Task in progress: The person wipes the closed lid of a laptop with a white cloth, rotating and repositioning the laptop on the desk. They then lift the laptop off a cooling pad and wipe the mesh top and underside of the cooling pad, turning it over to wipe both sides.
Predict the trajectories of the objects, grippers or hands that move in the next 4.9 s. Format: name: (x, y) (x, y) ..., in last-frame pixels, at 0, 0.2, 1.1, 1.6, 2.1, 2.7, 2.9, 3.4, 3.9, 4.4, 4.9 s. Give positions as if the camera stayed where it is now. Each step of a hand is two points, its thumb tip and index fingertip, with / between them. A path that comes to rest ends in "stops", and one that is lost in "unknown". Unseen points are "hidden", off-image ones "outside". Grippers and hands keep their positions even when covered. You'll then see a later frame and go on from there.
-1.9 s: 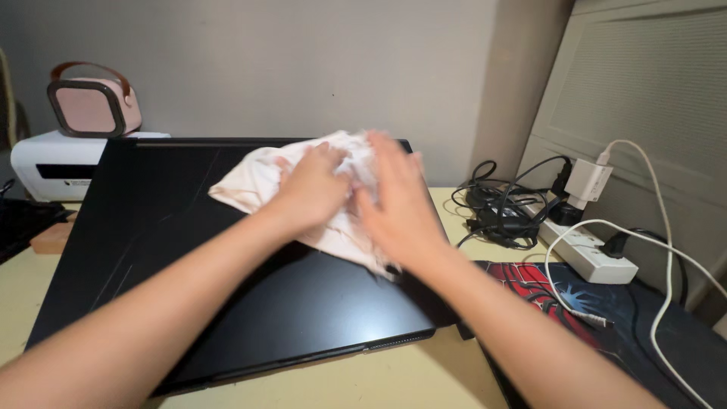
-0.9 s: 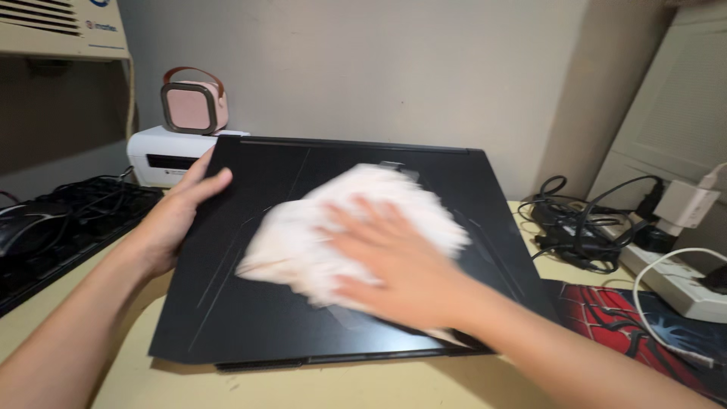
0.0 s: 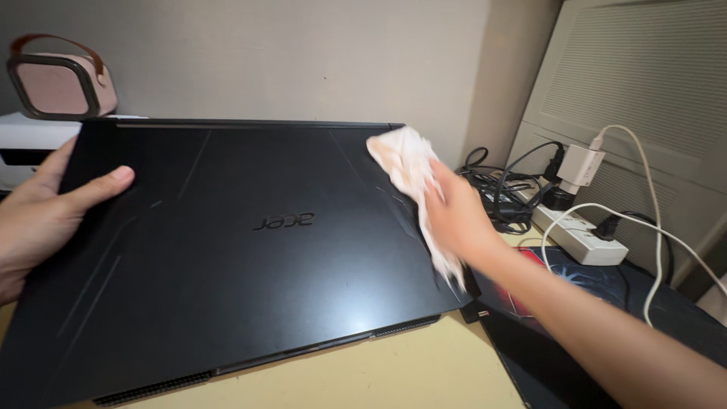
white frayed cloth: (418, 193) (438, 239) (414, 178) (428, 222) (396, 152) (416, 210) (397, 153) (416, 189) (404, 142) (421, 180) (412, 156)
black Acer laptop: (244, 244) (244, 245) (249, 244) (246, 240) (249, 240) (253, 236) stops
left hand: (130, 179)/(94, 144) (131, 177)/(107, 139) (129, 180)/(90, 138) (131, 176)/(105, 134) (125, 176)/(96, 128) (127, 176)/(88, 129) (128, 175)/(89, 128) (123, 178)/(92, 130) (128, 180)/(89, 133) (124, 178)/(92, 128) (124, 177)/(91, 124)
right hand: (427, 184)/(428, 162) (447, 242)/(449, 212) (422, 175)/(424, 150) (439, 230)/(438, 210) (400, 147)/(409, 124) (418, 217)/(427, 199) (394, 147)/(407, 131) (415, 186)/(424, 168) (402, 135)/(416, 126) (418, 173)/(429, 174) (410, 144)/(418, 146)

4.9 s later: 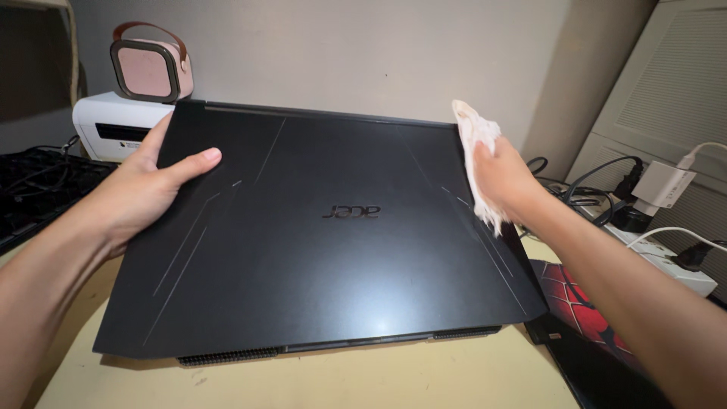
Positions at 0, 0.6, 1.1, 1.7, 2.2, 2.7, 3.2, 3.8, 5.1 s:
white frayed cloth: (479, 157) (480, 153) (503, 198) (479, 147) (493, 202) (338, 201) (252, 210) (222, 110) (208, 158)
left hand: (218, 154)/(191, 104) (219, 153)/(189, 105) (222, 154)/(192, 107) (221, 154)/(189, 108) (218, 154)/(192, 110) (297, 192)/(300, 149) (226, 190)/(145, 192) (201, 94)/(192, 103) (189, 146)/(166, 171)
right hand: (480, 144)/(487, 147) (483, 142)/(487, 144) (500, 191)/(511, 189) (480, 132)/(490, 135) (500, 214)/(514, 186) (316, 162)/(317, 113) (437, 143)/(450, 112) (434, 145)/(447, 123) (433, 146)/(446, 125)

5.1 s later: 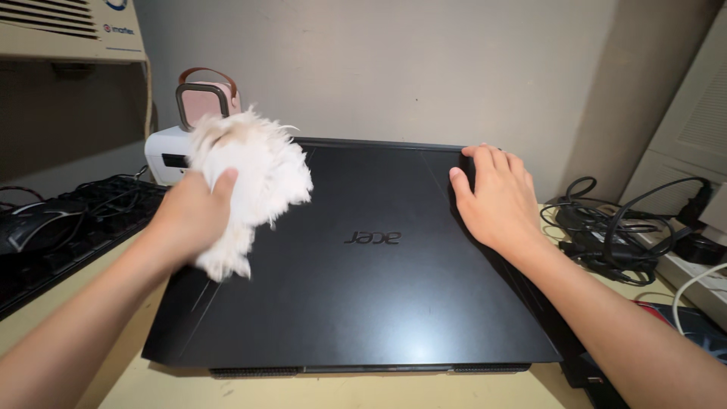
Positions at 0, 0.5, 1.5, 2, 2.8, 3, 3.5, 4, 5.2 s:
white frayed cloth: (248, 184) (267, 139) (240, 198) (259, 160) (220, 256) (225, 235) (261, 149) (222, 260) (437, 230)
left hand: (232, 175)/(212, 196) (260, 134)/(252, 152) (230, 182)/(240, 203) (247, 149)/(247, 175) (207, 238)/(210, 266) (216, 215)/(223, 226) (250, 140)/(239, 170) (212, 244)/(179, 279) (461, 229)/(472, 189)
right hand: (456, 171)/(469, 151) (459, 172)/(473, 150) (459, 172)/(473, 152) (465, 171)/(479, 152) (523, 195)/(487, 216) (524, 193)/(489, 213) (526, 198)/(490, 215) (524, 196)/(488, 211) (531, 199)/(519, 192)

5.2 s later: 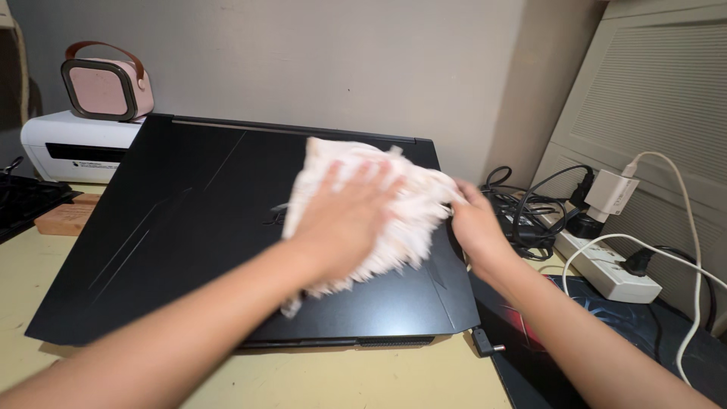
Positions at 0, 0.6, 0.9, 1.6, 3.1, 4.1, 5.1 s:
white frayed cloth: (363, 216) (341, 206) (370, 161) (199, 149) (245, 270) (424, 223) (268, 260)
left hand: (385, 213)/(395, 176) (224, 133)/(222, 107) (139, 137)/(122, 145) (156, 152)/(170, 172) (143, 153)/(162, 173) (117, 188)/(136, 206) (104, 187)/(139, 218)
right hand: (449, 184)/(441, 178) (315, 230)/(326, 173) (331, 150)/(359, 123) (162, 135)/(176, 109) (218, 334)/(179, 270) (414, 223)/(426, 183) (257, 331)/(205, 266)

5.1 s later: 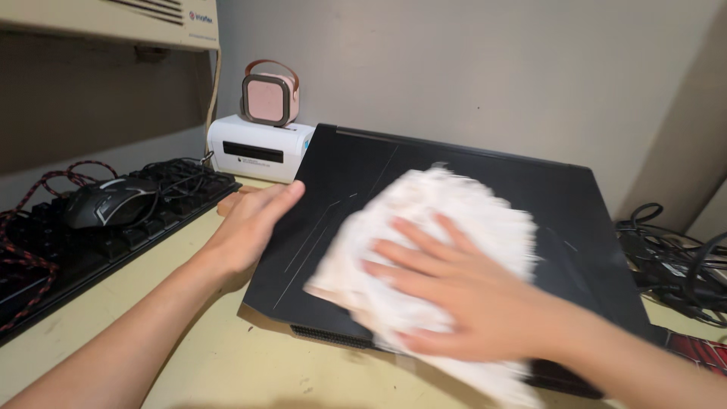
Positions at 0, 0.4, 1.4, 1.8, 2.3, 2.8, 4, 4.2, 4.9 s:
white frayed cloth: (426, 273) (515, 282) (482, 282) (376, 232) (355, 194) (500, 274) (352, 191) (322, 172) (353, 161)
left hand: (291, 184)/(299, 212) (300, 183)/(303, 193) (303, 185)/(303, 194) (270, 173)/(307, 198) (244, 154)/(250, 155) (318, 223)/(317, 174) (273, 175)/(274, 141) (277, 176)/(251, 123) (227, 150)/(224, 136)
right hand: (408, 338)/(371, 267) (540, 374)/(491, 296) (468, 388)/(426, 317) (322, 289)/(297, 223) (288, 230)/(275, 175) (451, 339)/(420, 272) (325, 159)/(318, 138) (327, 145)/(316, 138) (295, 180)/(293, 149)

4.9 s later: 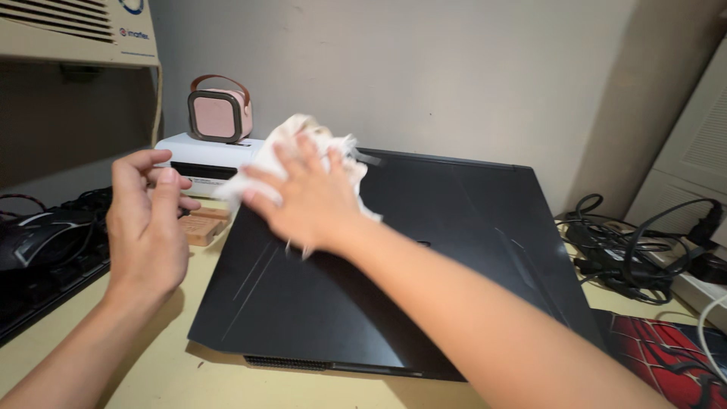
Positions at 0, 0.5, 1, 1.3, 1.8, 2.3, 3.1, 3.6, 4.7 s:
white frayed cloth: (301, 176) (257, 247) hidden outside outside outside stops
black Acer laptop: (392, 250) (392, 250) (392, 250) (392, 250) (392, 250) (397, 249) (400, 239) (386, 191) (371, 173)
left hand: (168, 174)/(165, 159) (161, 171)/(165, 166) (251, 215)/(240, 210) (263, 206)/(253, 216) (247, 210)/(251, 226) (256, 216)/(258, 239) (255, 201)/(264, 224) (152, 150)/(210, 174) (48, 151)/(191, 167)
right hand: (248, 198)/(245, 166) (213, 295)/(211, 279) (533, 223)/(517, 205) (583, 224)/(571, 211) (650, 317)/(627, 312) (554, 247)/(564, 257) (545, 236)/(536, 264) (530, 193)/(523, 216) (520, 178)/(505, 203)

